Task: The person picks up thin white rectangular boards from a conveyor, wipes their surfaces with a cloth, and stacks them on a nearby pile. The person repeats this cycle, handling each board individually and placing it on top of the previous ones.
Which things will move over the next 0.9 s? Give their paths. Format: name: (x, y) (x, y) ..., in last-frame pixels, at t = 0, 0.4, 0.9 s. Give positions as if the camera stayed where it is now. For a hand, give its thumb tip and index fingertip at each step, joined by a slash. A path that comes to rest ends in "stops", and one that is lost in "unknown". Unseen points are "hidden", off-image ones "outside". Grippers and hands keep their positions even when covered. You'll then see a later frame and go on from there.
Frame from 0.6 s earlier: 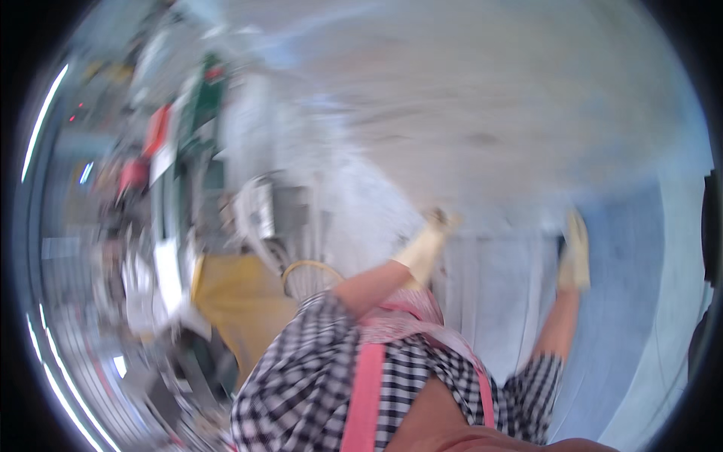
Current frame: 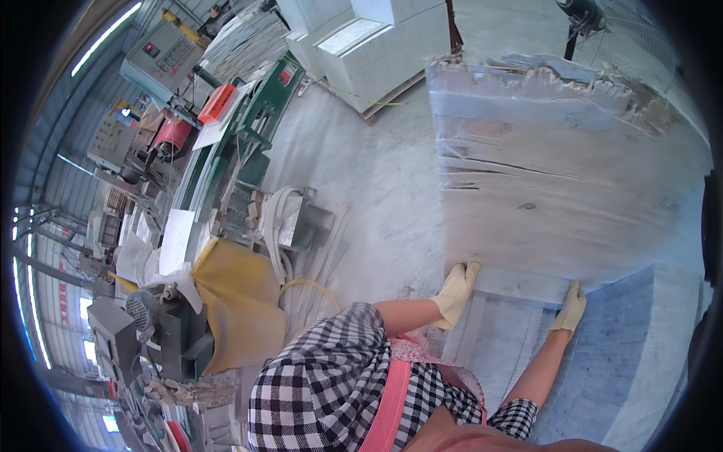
large worn plywood sheet: (559, 181) (564, 182) (599, 205)
right hand: (574, 279)/(570, 282) (579, 279)/(574, 280) (554, 332)/(561, 326)

